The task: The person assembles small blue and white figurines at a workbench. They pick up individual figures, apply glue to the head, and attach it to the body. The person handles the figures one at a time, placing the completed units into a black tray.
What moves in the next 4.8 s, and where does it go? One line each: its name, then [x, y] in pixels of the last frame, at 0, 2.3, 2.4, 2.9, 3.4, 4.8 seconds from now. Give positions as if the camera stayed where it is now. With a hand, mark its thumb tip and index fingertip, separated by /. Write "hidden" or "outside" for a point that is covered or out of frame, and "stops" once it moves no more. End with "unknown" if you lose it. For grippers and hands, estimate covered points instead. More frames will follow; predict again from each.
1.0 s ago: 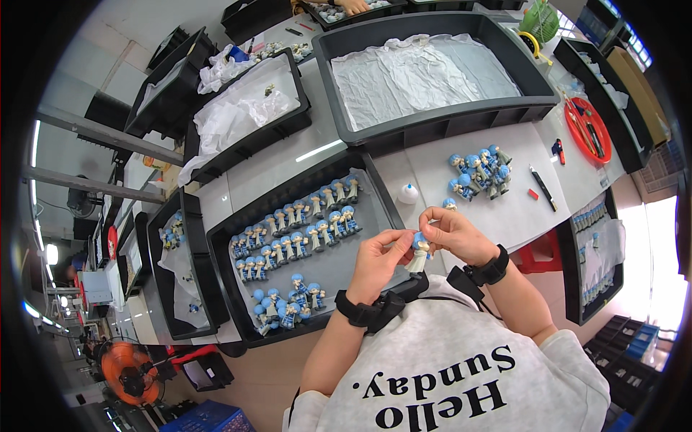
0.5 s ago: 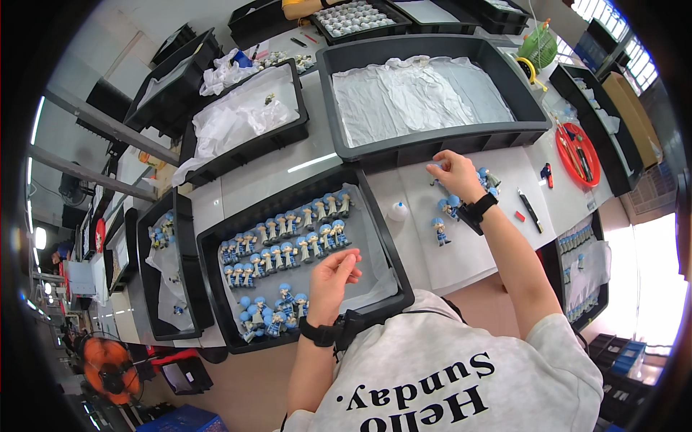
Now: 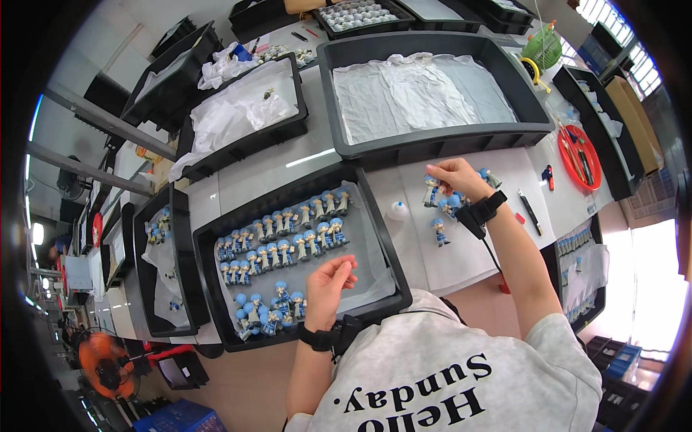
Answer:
blue and white figurine: hidden [322, 289] [326, 287] [327, 281] [334, 282] [349, 279]
left hand: [347, 265]/[353, 258] [318, 297]/[315, 283] [321, 294]/[319, 281] [324, 293]/[324, 280] [323, 291]/[326, 281] [338, 284]/[340, 276]
right hand: [427, 168]/[429, 180] [317, 282]/[312, 270] [321, 280]/[317, 266] [328, 291]/[321, 260] [336, 289]/[330, 261] [401, 235]/[389, 207]

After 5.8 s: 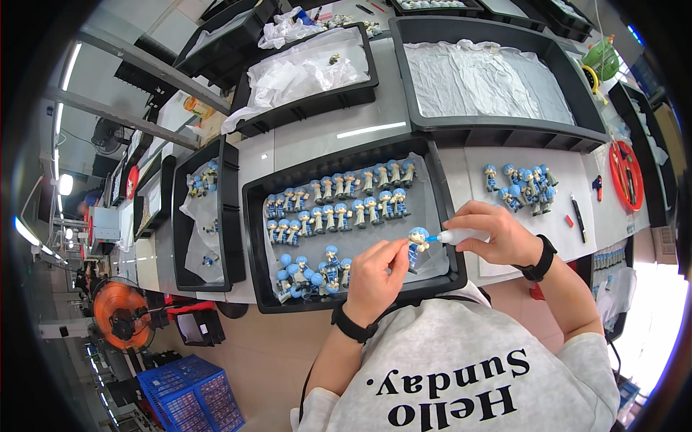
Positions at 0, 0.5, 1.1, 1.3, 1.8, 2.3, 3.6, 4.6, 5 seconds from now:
white glue bottle with blue tip: [456, 237] [455, 238] [451, 239] [450, 239] [448, 240] [446, 239] [459, 175] stops
right hand: [461, 249]/[449, 227] [463, 249]/[450, 229] [467, 247]/[451, 230] [469, 249]/[453, 232] [476, 248]/[458, 234] [473, 247]/[459, 234] [474, 185]/[484, 167] [420, 252]/[424, 242] [421, 251]/[423, 242]

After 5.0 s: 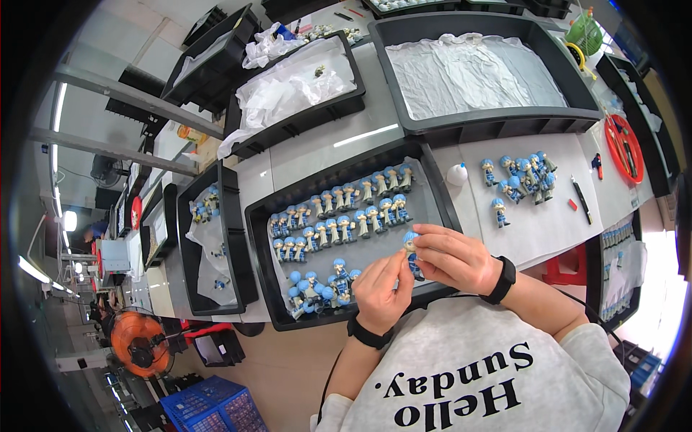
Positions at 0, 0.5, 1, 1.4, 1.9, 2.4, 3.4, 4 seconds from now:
blue and white figurine: [413, 253] [414, 253] [415, 259] [416, 260] [418, 262] [420, 263] stops
left hand: [403, 261]/[405, 250] [406, 262]/[408, 250] [408, 270]/[409, 256] [412, 272]/[413, 258] [415, 275]/[418, 262] [415, 276]/[419, 263] stops
right hand: [425, 257]/[424, 249] [425, 258]/[427, 250] [428, 260]/[426, 254] [430, 262]/[427, 254] [433, 264]/[430, 255] [434, 264]/[431, 256] [438, 267]/[437, 263] [436, 267]/[437, 262]

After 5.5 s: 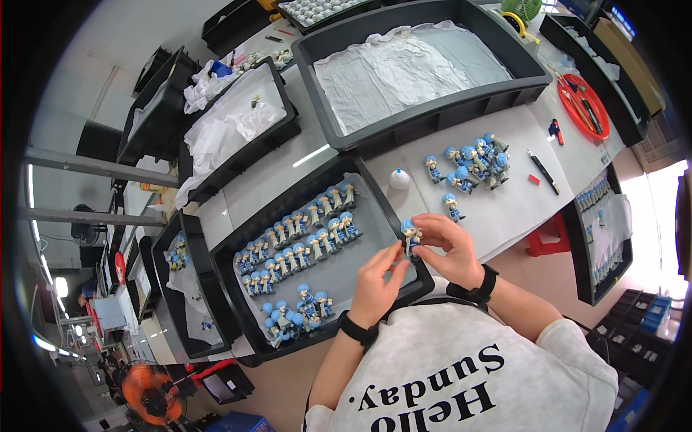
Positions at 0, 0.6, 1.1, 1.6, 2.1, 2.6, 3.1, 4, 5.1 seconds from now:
blue and white figurine: [411, 238] [452, 178] [449, 155] [443, 161] [436, 170] stops
blue and white figurine: [306, 297] [306, 297] [306, 297] [308, 288] [337, 269] [355, 261] [361, 263] [365, 268] [367, 266]
left hand: [407, 263]/[402, 242] [400, 271]/[398, 253] [383, 284]/[377, 268] [313, 285]/[303, 288] [341, 273]/[327, 253] [362, 274]/[350, 256] [361, 278]/[359, 264] [362, 280]/[364, 271] [364, 285]/[362, 265]
right hand: [418, 250]/[416, 221] [448, 186]/[447, 159] [447, 159]/[445, 142] [447, 154]/[442, 136] [374, 273]/[357, 244] [369, 272]/[354, 247] [367, 273]/[360, 262] [370, 282]/[365, 270] [372, 275]/[369, 264]

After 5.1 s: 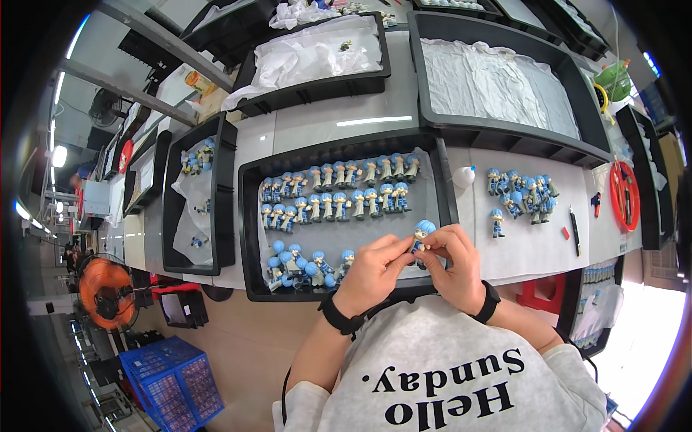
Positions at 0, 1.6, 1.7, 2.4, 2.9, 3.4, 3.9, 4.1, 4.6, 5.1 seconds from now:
white glue bottle with blue tip: [463, 177] [463, 177] [463, 177] [463, 177] [468, 176] [468, 225] [458, 236] stops
right hand: [421, 252]/[425, 239] [424, 249]/[428, 240] [424, 250]/[428, 241] [460, 232]/[478, 216] [460, 183]/[469, 166] [466, 238]/[460, 212] [468, 247]/[459, 227] stops

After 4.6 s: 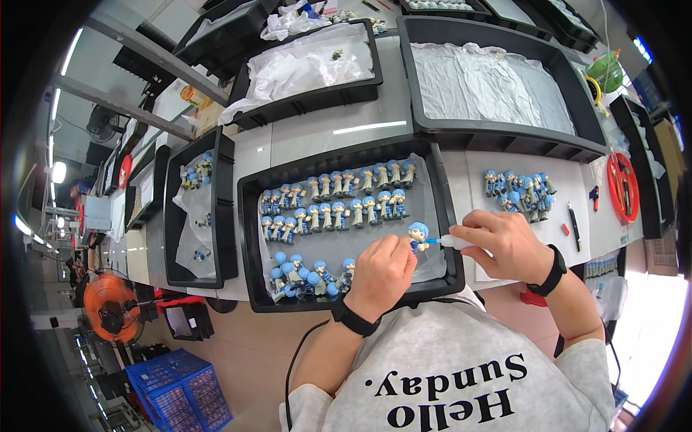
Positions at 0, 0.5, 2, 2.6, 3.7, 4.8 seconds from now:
white glue bottle with blue tip: [453, 241] [451, 243] [467, 172] [461, 175] stops
blue and white figurine: [417, 240] [418, 240] [409, 234] [413, 233] [423, 241] [431, 248]
left hand: [408, 251]/[410, 245] [409, 251]/[410, 245] [397, 244]/[401, 235] [399, 245]/[404, 233] [418, 254]/[421, 239] [426, 271]/[429, 250]
right hand: [469, 252]/[459, 234] [468, 253]/[458, 236] [462, 178]/[467, 162] [469, 196]/[478, 175] [433, 248]/[434, 237] [442, 257]/[441, 251]

